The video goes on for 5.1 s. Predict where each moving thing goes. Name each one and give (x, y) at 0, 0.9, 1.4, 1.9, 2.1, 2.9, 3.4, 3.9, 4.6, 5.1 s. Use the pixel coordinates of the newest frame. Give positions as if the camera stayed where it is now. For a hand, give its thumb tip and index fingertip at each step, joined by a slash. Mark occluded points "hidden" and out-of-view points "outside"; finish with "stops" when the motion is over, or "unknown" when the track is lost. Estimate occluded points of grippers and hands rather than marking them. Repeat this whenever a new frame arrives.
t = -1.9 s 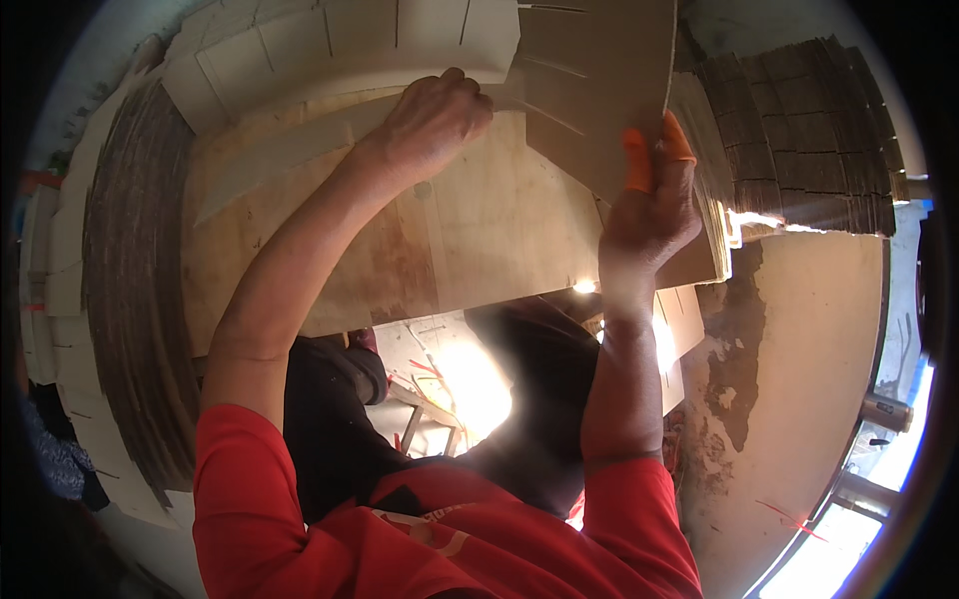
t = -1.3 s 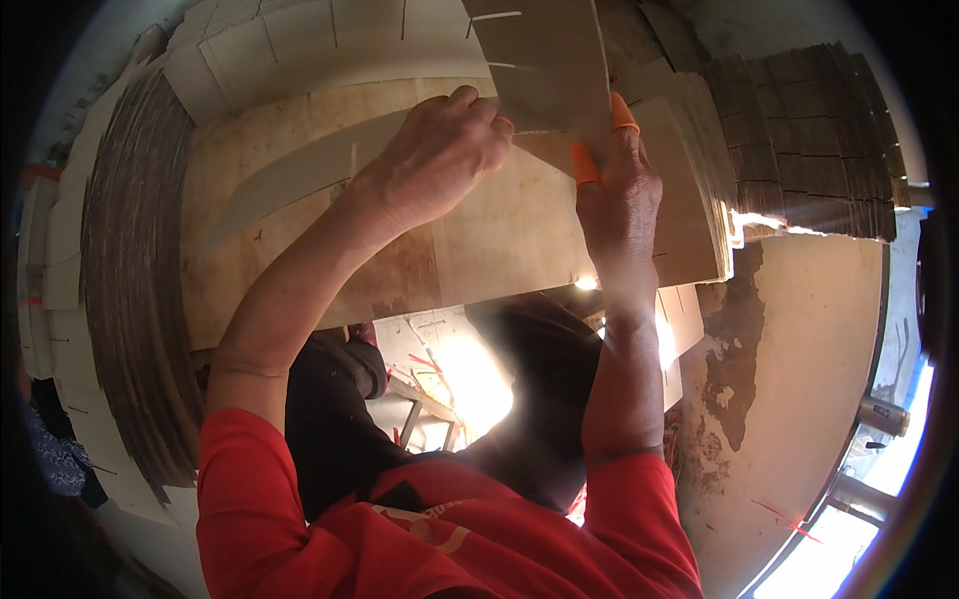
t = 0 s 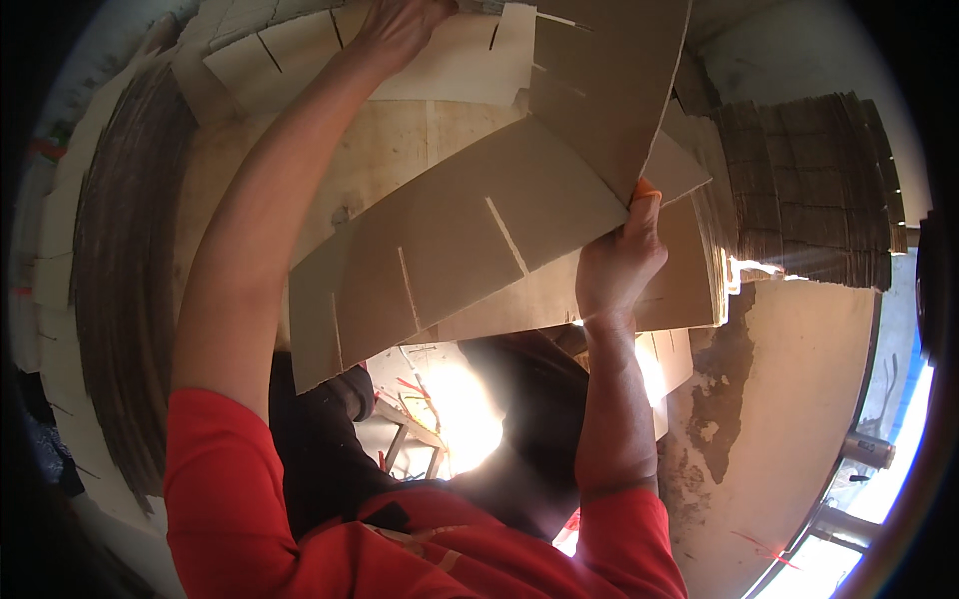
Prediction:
short wide slotted cardboard panel: (607, 82) (599, 90) (565, 91) (572, 63) (570, 68) (564, 75) (567, 73) (565, 70) (544, 101) (571, 93)
long slotted cardboard strip: (457, 232) (455, 242) (441, 223) (456, 257) (454, 262) (447, 261) (446, 263) (445, 261) (436, 237) (444, 258)
long slotted cardboard strip: (382, 63) (371, 92) (411, 149) (438, 179) (437, 183) (437, 181) (436, 181) (436, 180) (425, 183) (437, 191)
long slotted cardboard strip: hidden hidden hidden (391, 64) (383, 66) (367, 71) (365, 82) (367, 81) (397, 109) (422, 124)
left hand: (426, 22)/(444, 12) (480, 80)/(493, 80) (519, 146)/(518, 129) (421, 26)/outside (415, 18)/(422, 1) (424, 46)/(435, 43) (427, 52)/(444, 47) (431, 46)/(451, 48) (465, 97)/(475, 85) (414, 31)/outside
right hand: (603, 202)/(623, 166) (612, 208)/(618, 174) (582, 205)/(595, 174) (592, 211)/(600, 175) (597, 214)/(604, 168) (592, 214)/(600, 168) (593, 213)/(604, 167) (588, 216)/(596, 181) (576, 217)/(579, 196) (581, 221)/(592, 181)

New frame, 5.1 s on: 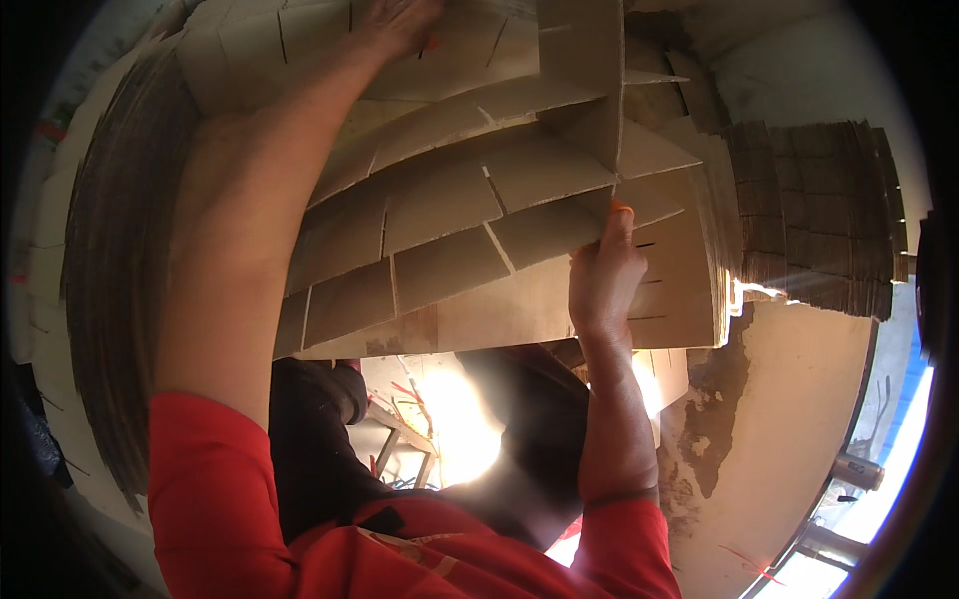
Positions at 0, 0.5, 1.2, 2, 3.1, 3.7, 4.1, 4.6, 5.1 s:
short wide slotted cardboard panel: (590, 105) (591, 111) (587, 116) (592, 131) (606, 224) (611, 243) (624, 268) (578, 458) (578, 458)
long slotted cardboard strip: (450, 267) (448, 270) (443, 278) (446, 295) (434, 310) (436, 293) (431, 298) stops
long slotted cardboard strip: (447, 198) (438, 199) (433, 216) (439, 241) (439, 294) (462, 288) (458, 323) (431, 351) (431, 351)
long slotted cardboard strip: (435, 127) (430, 127) (423, 135) (422, 159) (415, 223) (448, 213) (447, 236) (407, 242) (407, 242)
long slotted cardboard strip: (397, 52) (386, 52) (375, 58) (382, 79) (366, 126) (395, 136) (416, 134) (399, 115) (344, 122)
left hand: (431, 29)/outside (434, 24)/(448, 9) (438, 17)/(448, 7) (436, 40)/(444, 37) (433, 94)/(429, 80) (439, 112)/(428, 94) (393, 150)/(393, 107) (300, 165)/(310, 134) (330, 293)/(326, 247)
right hand: (592, 237)/(605, 197) (593, 238)/(603, 197) (587, 241)/(597, 199) (590, 256)/(599, 212) (592, 265)/(616, 194) (575, 261)/(588, 195) (611, 276)/(607, 235) (691, 275)/(727, 246) (691, 283)/(710, 278)

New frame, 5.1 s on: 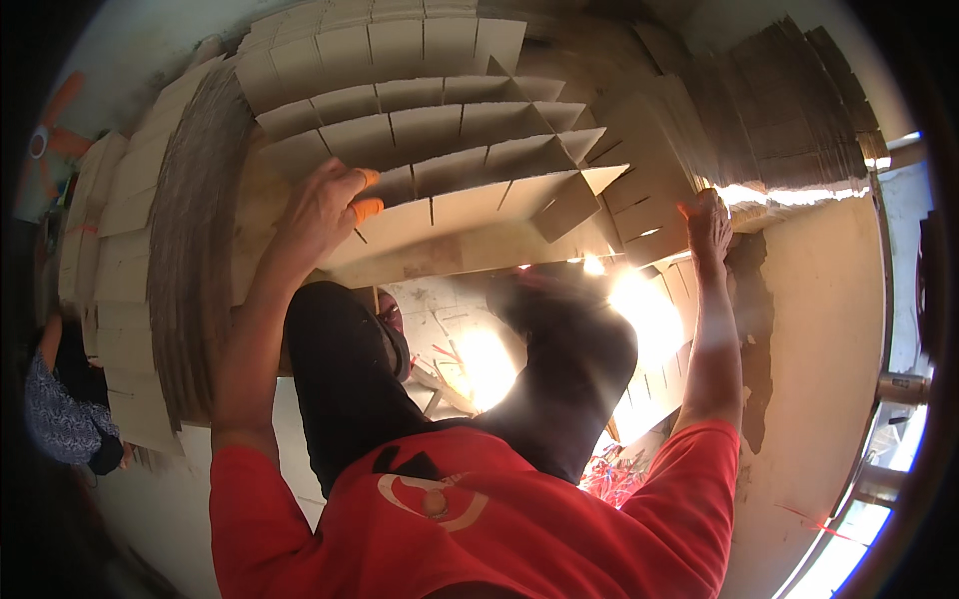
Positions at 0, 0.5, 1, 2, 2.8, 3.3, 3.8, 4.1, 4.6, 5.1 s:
short wide slotted cardboard panel: (652, 172) (655, 164) (582, 113) (511, 101) (454, 120) (465, 137) (484, 125) (479, 144) (456, 229) (456, 229)
short wide slotted cardboard panel: hidden hidden hidden hidden hidden hidden hidden hidden (650, 186) (651, 166)
left hand: (372, 206)/(369, 173) (361, 163)/(362, 145) (421, 216)/(416, 192) (440, 205)/(436, 194) (439, 197)/(436, 189) (437, 197)/(431, 189) (440, 197)/(433, 184) (456, 199)/(447, 165) (502, 197)/(498, 121) (383, 231)/(363, 186)
right hand: (682, 205)/(699, 198) (701, 185)/(708, 195) (665, 130)/(675, 111) (583, 102)/(593, 53) (514, 152)/(498, 100) (523, 180)/(514, 121) (516, 206)/(517, 194) (514, 240)/(515, 226) (675, 199)/(687, 175) (695, 189)/(711, 191)

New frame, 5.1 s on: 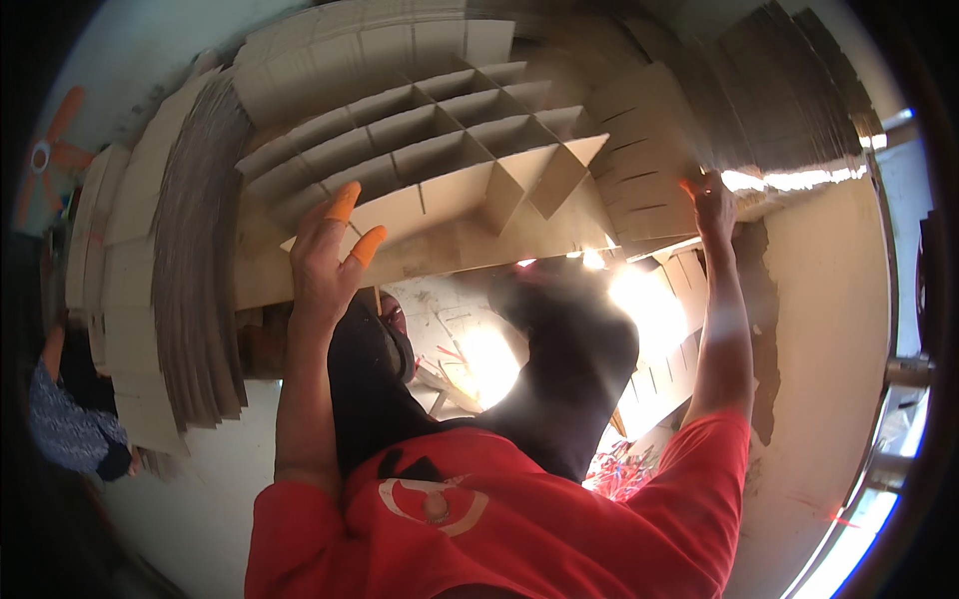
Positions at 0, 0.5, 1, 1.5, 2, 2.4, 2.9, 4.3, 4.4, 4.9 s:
long slotted cardboard strip: (437, 195) (401, 212) (407, 213) (406, 214) (407, 210) (404, 211) (409, 206) (389, 216) (389, 216) (365, 234)
short wide slotted cardboard panel: (644, 157) (476, 99) (416, 108) (416, 107) (398, 111) (393, 124) (394, 161) (429, 225) stops
short wide slotted cardboard panel: hidden hidden hidden hidden hidden hidden hidden (447, 84) (420, 95) (336, 134)
left hand: (378, 230)/(357, 186) (388, 221)/(382, 194) (385, 216)/(387, 207) (384, 213)/(386, 201) (383, 209)/(388, 199) (383, 210)/(387, 200) (384, 204)/(387, 193) (331, 232)/(317, 205) (333, 230)/(320, 204) (339, 228)/(340, 212)
right hand: (689, 178)/(706, 180) (551, 92)/(548, 34) (471, 94)/(461, 42) (472, 96)/(461, 42) (445, 89)/(431, 48) (438, 118)/(419, 69) (431, 194)/(386, 136) (532, 88)/(544, 22) (497, 99)/(498, 34) (377, 125)/(359, 68)

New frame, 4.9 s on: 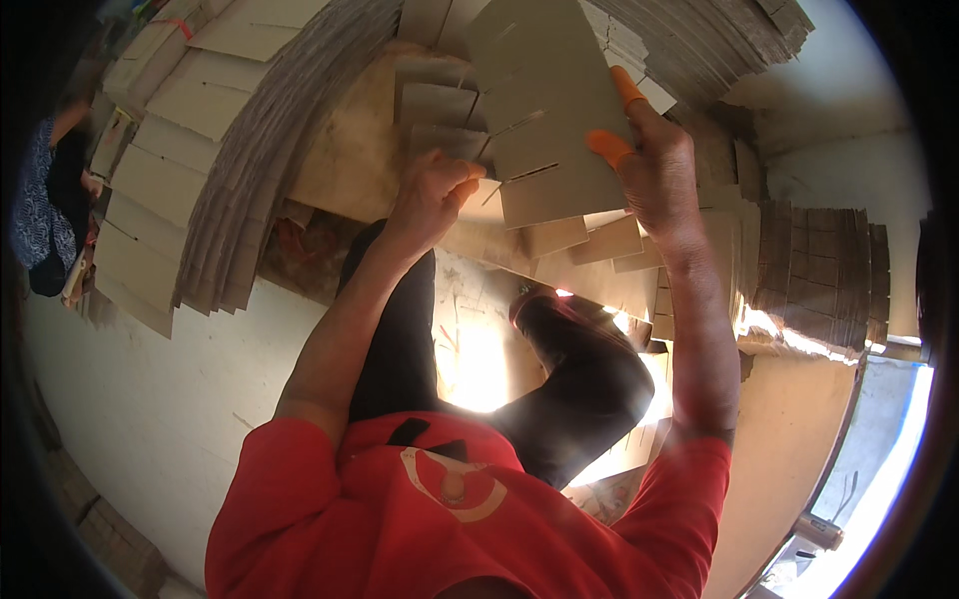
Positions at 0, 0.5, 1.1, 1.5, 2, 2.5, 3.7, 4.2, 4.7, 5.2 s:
long slotted cardboard strip: (489, 205) (542, 213) (533, 202) (540, 182) hidden hidden hidden hidden hidden hidden
long slotted cardboard strip: (462, 144) (462, 144) (462, 144) (541, 152) hidden hidden hidden hidden hidden hidden
long slotted cardboard strip: (454, 106) (454, 106) (454, 106) (535, 126) hidden hidden hidden hidden hidden hidden
long slotted cardboard strip: (447, 73) (447, 73) (447, 73) (532, 96) hidden hidden hidden hidden hidden hidden
short wide slotted cardboard panel: (554, 235) (554, 235) (554, 235) (559, 215) hidden hidden hidden hidden hidden hidden
short wide slotted cardboard panel: (551, 112) (502, 124) (482, 135) (502, 196) hidden hidden hidden hidden hidden hidden
short wide slotted cardboard panel: hidden hidden hidden hidden hidden (695, 274) (727, 184) (714, 172) (712, 165) (705, 166)
long slotted cardboard strip: hidden hidden hidden hidden hidden (552, 53) (567, 61) (563, 62) (557, 92) (568, 131)
left hand: (466, 184)/(480, 172) (475, 180)/(485, 166) (474, 182)/(486, 163) (486, 153)/(515, 98) (521, 104)/(543, 83) (237, 111)/(224, 99) (578, 76)/(593, 51) (591, 56)/(606, 54) (596, 110)/(595, 112) (610, 162)/(609, 162)
right hand: (596, 135)/(611, 79) (536, 158)/(535, 92) (496, 186)/(502, 138) (600, 150)/(624, 127) (710, 195)/(725, 162) (727, 302)/(751, 296) (739, 230)/(751, 230) (717, 218)/(728, 219) (714, 207)/(731, 203) (704, 198)/(718, 195)

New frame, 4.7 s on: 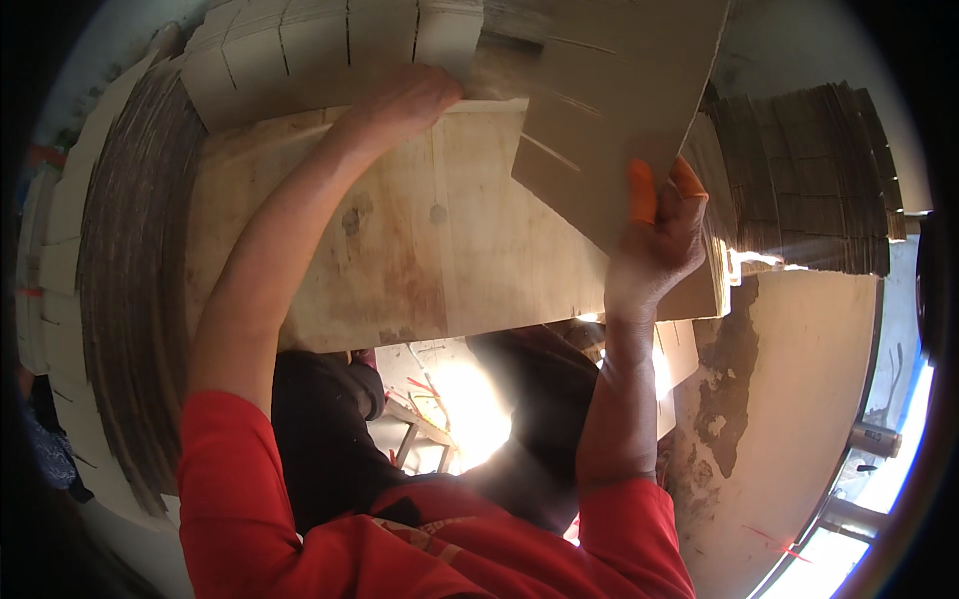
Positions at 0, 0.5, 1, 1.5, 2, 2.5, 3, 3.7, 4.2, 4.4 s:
short wide slotted cardboard panel: (614, 112) (604, 117) (584, 116) (552, 69) (534, 65) (551, 74) (563, 88) (541, 86) (529, 92) (536, 87)
long slotted cardboard strip: (367, 112) (383, 171) (378, 204) (403, 228) (403, 235) (408, 242) (424, 242) (423, 253) (424, 275) (420, 254)
long slotted cardboard strip: (337, 57) (337, 57) (337, 57) (337, 57) (335, 66) (333, 104) (349, 120) (359, 166) (388, 193) (395, 211)
left hand: (439, 98)/(438, 100) (475, 164)/(472, 166) (481, 219)/(493, 210) (411, 59)/(417, 16) (349, 30)/(362, 14) (394, 77)/(397, 75) (413, 97)/(427, 95) (445, 131)/(464, 124) (477, 202)/(487, 190) (486, 198)/(477, 154)
right hand: (640, 173)/(665, 157) (620, 166)/(642, 151) (589, 163)/(605, 164) (566, 159)/(576, 149) (554, 162)/(572, 133) (566, 167)/(592, 136) (577, 172)/(606, 133) (571, 173)/(607, 123) (549, 182)/(573, 131) (556, 181)/(574, 144)

